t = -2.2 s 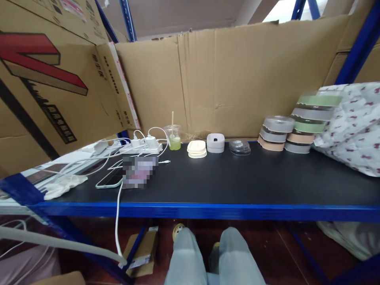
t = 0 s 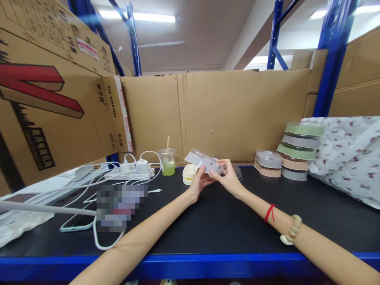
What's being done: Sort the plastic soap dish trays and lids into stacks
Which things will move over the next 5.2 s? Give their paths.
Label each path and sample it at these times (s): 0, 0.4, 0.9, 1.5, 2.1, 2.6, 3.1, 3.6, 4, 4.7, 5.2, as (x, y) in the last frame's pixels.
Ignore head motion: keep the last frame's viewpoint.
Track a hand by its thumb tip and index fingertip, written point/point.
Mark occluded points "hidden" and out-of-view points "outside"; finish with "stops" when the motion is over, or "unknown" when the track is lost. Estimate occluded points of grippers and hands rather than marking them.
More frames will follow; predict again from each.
grey soap dish tray: (202, 163) (201, 168) (198, 167) (202, 166) (212, 160) (223, 157) (214, 155) (211, 161) stops
clear plastic lid: (205, 158) (205, 159) (233, 166) (228, 167) (235, 168) stops
cream soap dish insert: hidden hidden hidden hidden (202, 169) (178, 159) (192, 166) (195, 169) (196, 169) (196, 167) (194, 162)
left hand: (203, 161)/(211, 166) (203, 166)/(209, 170) (197, 161)/(208, 172) (203, 166)/(210, 170) (199, 164)/(213, 170) (189, 167)/(187, 162) (190, 165)/(185, 163) (193, 180)/(192, 169) (198, 182)/(194, 170) (193, 177)/(195, 170) (191, 174)/(194, 172)
right hand: (209, 171)/(217, 163) (215, 163)/(213, 157) (229, 169)/(232, 160) (226, 163)/(229, 160) (218, 162)/(209, 166) (217, 164)/(225, 162) (207, 162)/(217, 156) (209, 169)/(214, 157) (215, 167)/(213, 160) (239, 160)/(240, 155) (239, 159)/(239, 154)

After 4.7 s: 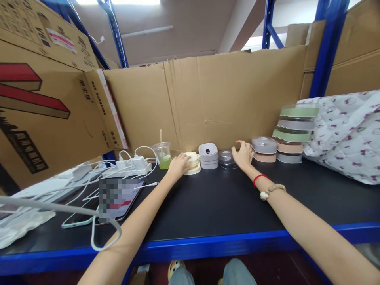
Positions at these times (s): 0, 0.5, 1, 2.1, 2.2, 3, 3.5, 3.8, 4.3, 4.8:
cream soap dish insert: (191, 159) (189, 154) (191, 163) (192, 160) (183, 161) stops
grey soap dish tray: (264, 147) (264, 147) (264, 147) (256, 137) (234, 134) (189, 157) (188, 157) (186, 157) (188, 157) (195, 154)
clear plastic lid: (264, 141) (264, 141) (264, 141) (255, 132) (234, 128) (192, 151) (220, 138) (229, 153) (227, 154) (233, 153)
left hand: (189, 168)/(191, 161) (186, 166)/(189, 164) (197, 178)/(195, 167) (197, 160)/(198, 158) (198, 155)/(199, 155) (184, 151)/(197, 152) (176, 154)/(199, 157) (174, 155)/(196, 157) (177, 154)/(198, 158) (195, 149)/(197, 153)
right hand: (234, 148)/(235, 144) (234, 148)/(234, 143) (239, 150)/(240, 145) (244, 144)/(252, 137) (227, 143)/(236, 134) (194, 162)/(200, 155) (216, 148)/(222, 140) (225, 153)/(227, 149) (223, 154)/(222, 150) (193, 166)/(193, 153)

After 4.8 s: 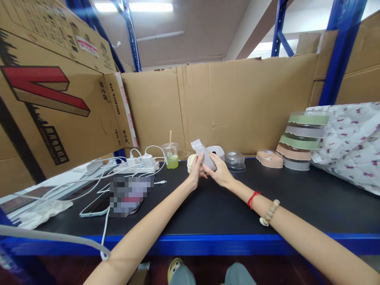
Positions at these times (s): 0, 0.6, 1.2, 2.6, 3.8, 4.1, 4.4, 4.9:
grey soap dish tray: (204, 155) (215, 148) (219, 148) (203, 148) (218, 138) (220, 145) (218, 147) (218, 147)
cream soap dish insert: hidden (204, 160) (189, 155) (191, 155) (199, 154) stops
pink soap dish tray: (270, 161) (270, 161) (270, 161) (270, 161) (270, 161) (270, 161) (270, 161) (261, 161)
clear plastic lid: (270, 154) (270, 154) (270, 154) (270, 154) (270, 154) (270, 154) (270, 154) (261, 155)
left hand: (204, 151)/(205, 154) (191, 153)/(205, 155) (196, 159)/(195, 158) (192, 162)/(192, 160) (198, 163)/(198, 159) stops
right hand: (201, 167)/(201, 155) (214, 154)/(217, 153) (216, 155)/(219, 152) (209, 156)/(213, 154) (218, 150)/(216, 148) (219, 153)/(216, 150) (230, 148)/(227, 143) (256, 159)/(264, 152)

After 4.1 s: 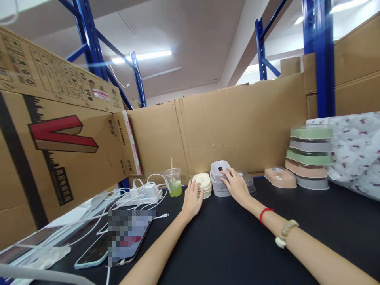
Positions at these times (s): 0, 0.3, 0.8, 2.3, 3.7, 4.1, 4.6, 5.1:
grey soap dish tray: (221, 169) (216, 178) stops
pink soap dish tray: (280, 179) (280, 179) (270, 180) (194, 174) (203, 171) (208, 172) (228, 156) (220, 168)
clear plastic lid: (280, 172) (280, 172) (269, 173) (241, 166) (241, 177) stops
left hand: (201, 190)/(201, 186) (201, 191)/(201, 185) (202, 191)/(202, 185) (180, 172)/(193, 170) (196, 173)/(201, 176) (205, 176)/(205, 176) (190, 171)/(195, 170) (201, 183)/(198, 182)
right hand: (222, 177)/(219, 173) (233, 171)/(229, 166) (263, 180)/(270, 171) (230, 172)/(239, 163) (200, 192)/(202, 175) (201, 189)/(206, 172) (218, 169)/(226, 161) (215, 174)/(218, 172)

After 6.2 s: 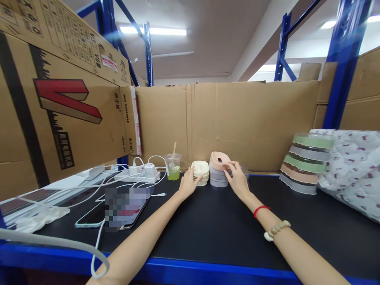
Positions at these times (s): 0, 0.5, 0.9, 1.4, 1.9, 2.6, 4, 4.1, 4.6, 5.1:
pink soap dish tray: (220, 161) (222, 161) (222, 160) (222, 160) (222, 160) (222, 160) (236, 173) (246, 182) (250, 194) hidden
cream soap dish insert: (200, 168) (204, 166) (208, 166) stops
green soap dish tray: (313, 142) (313, 142) (313, 142) (305, 137) (198, 161) (203, 169) (204, 170) (201, 170) stops
clear plastic lid: (314, 135) (314, 135) (314, 135) (307, 132) (202, 152) (216, 163) (248, 170) stops
left hand: (201, 176)/(196, 167) (211, 182)/(214, 178) (220, 192)/(221, 196) (219, 191)/(221, 195) (189, 157)/(201, 159) (200, 160)/(209, 163) (199, 164)/(210, 168) (196, 163)/(208, 167) (196, 163)/(207, 167) (194, 164)/(205, 166)
right hand: (225, 170)/(221, 166) (231, 168)/(227, 165) (261, 157)/(262, 146) (300, 140)/(307, 131) (205, 169)/(209, 155) (215, 165)/(214, 155) (207, 174)/(203, 168) (214, 173)/(212, 167) (224, 176)/(241, 167) unknown

